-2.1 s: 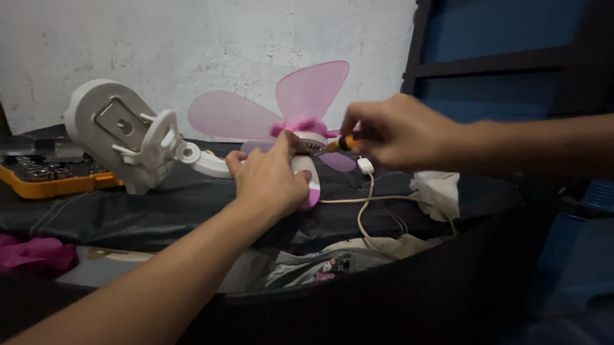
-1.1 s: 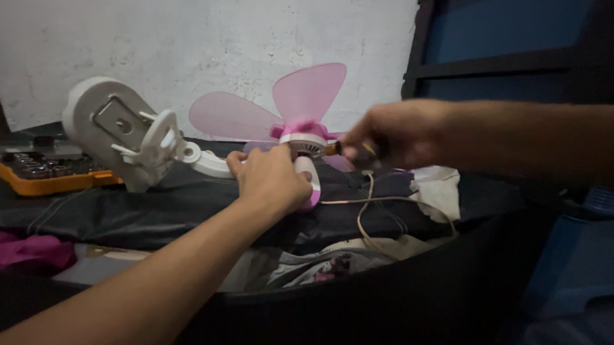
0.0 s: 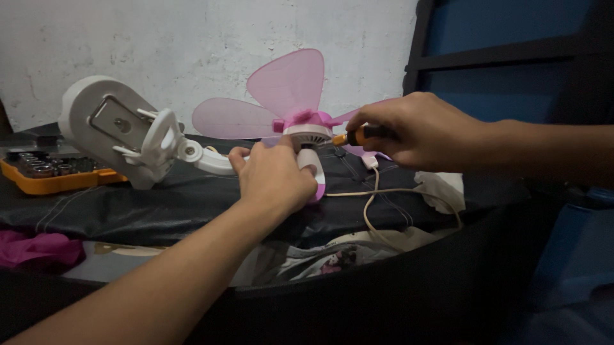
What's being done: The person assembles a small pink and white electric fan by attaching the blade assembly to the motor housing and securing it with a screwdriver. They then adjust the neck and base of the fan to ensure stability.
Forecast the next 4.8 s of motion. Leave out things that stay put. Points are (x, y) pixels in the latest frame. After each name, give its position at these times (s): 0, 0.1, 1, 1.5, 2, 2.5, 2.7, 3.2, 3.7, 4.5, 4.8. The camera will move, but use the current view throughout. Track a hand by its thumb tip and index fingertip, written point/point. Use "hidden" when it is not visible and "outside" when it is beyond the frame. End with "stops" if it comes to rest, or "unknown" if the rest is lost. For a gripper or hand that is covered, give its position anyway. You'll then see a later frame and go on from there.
orange and black screwdriver: (353, 138) (353, 138) (352, 142) (355, 142) (354, 137) (353, 135) (353, 136) (353, 137) (347, 140) (341, 133) (348, 134)
right hand: (364, 151)/(347, 133) (363, 151)/(346, 133) (364, 155)/(351, 136) (352, 137)/(349, 145) (363, 153)/(353, 129) (361, 149)/(351, 130) (364, 148)/(351, 131) (360, 150)/(349, 130) (350, 148)/(356, 140) (354, 149)/(348, 132) (355, 145)/(348, 131)

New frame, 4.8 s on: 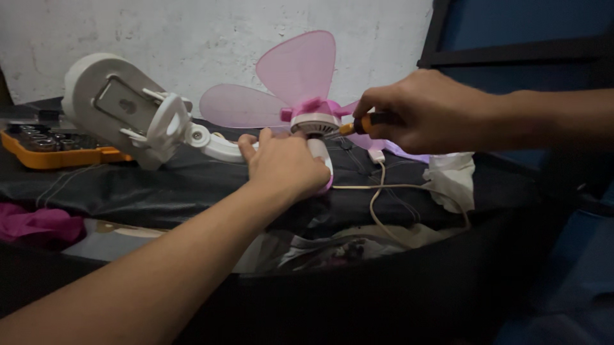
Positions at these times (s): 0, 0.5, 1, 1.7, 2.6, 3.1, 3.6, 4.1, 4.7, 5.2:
pink and white clip fan: (240, 152) (241, 153) (239, 153) (241, 153) (244, 153) (239, 153) (250, 147) (235, 8) (245, 41) (272, 57)
orange and black screwdriver: (360, 126) (362, 127) (363, 130) (356, 129) (361, 126) (356, 126) (406, 132) (385, 158) (368, 174) (368, 174)
crumpled white wipe: (451, 182) (451, 182) (451, 182) (451, 182) (451, 182) (451, 182) (451, 182) (451, 182) (451, 187) (342, 145)
left hand: (318, 164)/(300, 154) (318, 163)/(300, 156) (317, 169)/(301, 161) (317, 167)/(300, 151) (320, 165)/(302, 145) (313, 168)/(298, 157) (296, 180)/(289, 149) outside outside/(254, 4) outside/(276, 8)
right hand: (367, 137)/(360, 122) (372, 141)/(361, 123) (366, 134)/(372, 131) (363, 147)/(351, 132) (373, 142)/(354, 127) (360, 124)/(365, 130) (412, 123)/(401, 126) (386, 163)/(381, 153) (441, 179)/(448, 162) (332, 103)/(329, 113)

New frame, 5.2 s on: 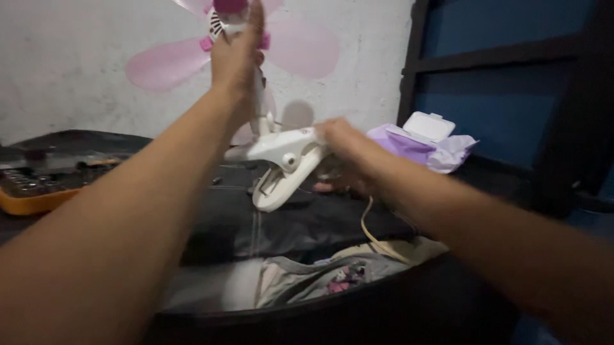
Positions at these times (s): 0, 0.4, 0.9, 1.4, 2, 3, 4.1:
pink and white clip fan: (255, 81) (260, 94) (256, 80) (257, 86) (268, 96) (275, 91) (291, 108)
crumpled white wipe: (331, 165) (320, 139) (322, 146) (324, 173) (346, 143) (279, 122) (333, 178)
left hand: (257, 6)/(256, 35) (255, 16)/(223, 35) (267, 12)/(268, 59) (272, 30)/(265, 46) (247, 39)/(261, 62) (243, 47)/(265, 38) (277, 52)/(314, 54)
right hand: (319, 122)/(318, 132) (303, 136)/(303, 135) (302, 136)/(296, 141) (315, 151)/(311, 155) (360, 131)/(354, 133) (281, 82)/(275, 102) (336, 172)/(334, 175)

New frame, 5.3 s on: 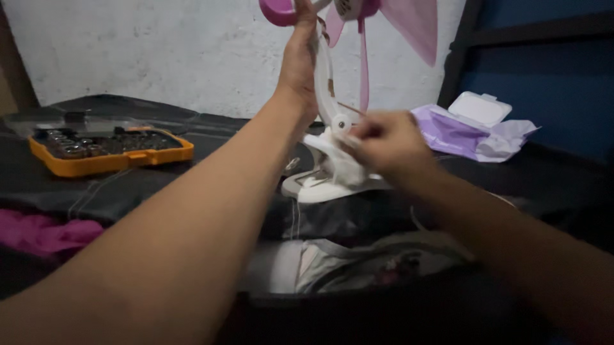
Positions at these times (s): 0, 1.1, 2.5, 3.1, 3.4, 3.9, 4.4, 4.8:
pink and white clip fan: (323, 72) (324, 69) (333, 79) (332, 77) (333, 74) (331, 77) (334, 83) (336, 87)
crumpled white wipe: (343, 158) (322, 155) hidden hidden hidden hidden hidden (364, 165)
left hand: (298, 0)/(354, 3) outside/(345, 1) (347, 55)/(344, 78) (351, 57)/(348, 78) (350, 58)/(347, 78) (349, 55)/(344, 82) (349, 50)/(345, 85) (335, 40)/(356, 74)
right hand: (345, 145)/(348, 146) (332, 145)/(331, 143) (348, 155)/(339, 158) (358, 159)/(339, 160) (345, 154)/(335, 159) (343, 153)/(329, 150) (348, 150)/(341, 154) (365, 160)/(366, 150)

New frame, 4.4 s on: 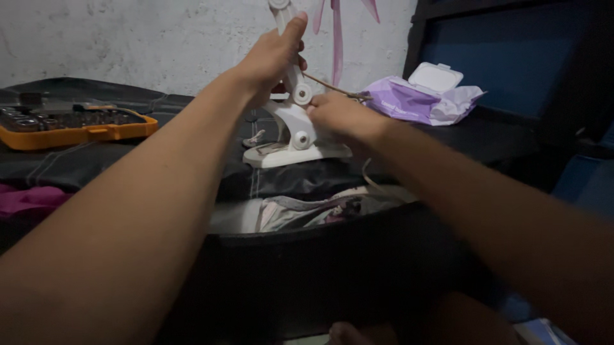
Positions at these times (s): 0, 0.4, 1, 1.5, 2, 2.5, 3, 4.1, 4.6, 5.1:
pink and white clip fan: (291, 50) (292, 53) (290, 53) (292, 61) (304, 63) (332, 78) (332, 82) (322, 98) (324, 72) (326, 62)
crumpled white wipe: hidden (321, 124) (302, 25) (323, 56) (299, 18) (316, 8) (334, 29) hidden (324, 34) (318, 26)
left hand: (301, 16)/(302, 52) (285, 6)/(311, 42) (284, 13)/(305, 39) (303, 14)/(307, 35) (287, 18)/(229, 14) (316, 26)/(280, 13) (329, 53)/(290, 21) (345, 51)/(338, 40) (314, 53)/(334, 56) (321, 42)/(312, 42)
right hand: (307, 112)/(302, 118) (320, 118)/(323, 111) (307, 41)/(301, 33) (334, 55)/(326, 52) outside outside/(320, 3) outside/(320, 4) (334, 14)/(330, 20) (334, 18)/(324, 30) (318, 18)/(314, 17)

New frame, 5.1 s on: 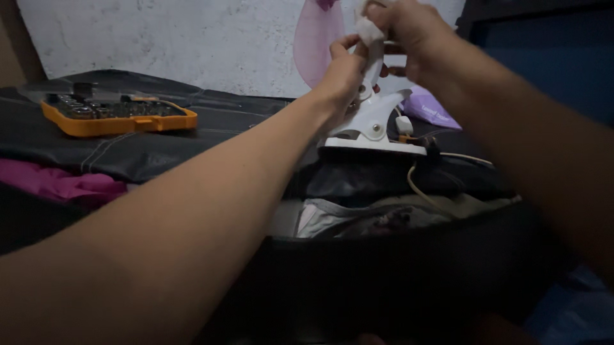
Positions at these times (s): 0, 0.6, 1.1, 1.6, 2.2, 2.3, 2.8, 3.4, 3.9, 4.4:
crumpled white wipe: (370, 25) (379, 31) (387, 67) (389, 81) (392, 70) (388, 71) (382, 88) (388, 78) (390, 74) (387, 45)
left hand: (370, 42)/(359, 42) (371, 41)/(369, 36) (353, 19)/(380, 40) (358, 18)/(361, 47) (346, 23)/(387, 51) (343, 20)/(392, 54) (349, 22)/(380, 50) (349, 24)/(362, 46) (353, 21)/(368, 48) (357, 24)/(360, 52)
right hand: (372, 16)/(366, 16) (379, 26)/(374, 27) (383, 73)/(399, 64) (381, 64)/(394, 65) (383, 89)/(389, 80) (381, 89)/(389, 80) (375, 75)/(388, 75) (374, 56)/(382, 58) (370, 40)/(380, 41) (366, 16)/(370, 17)

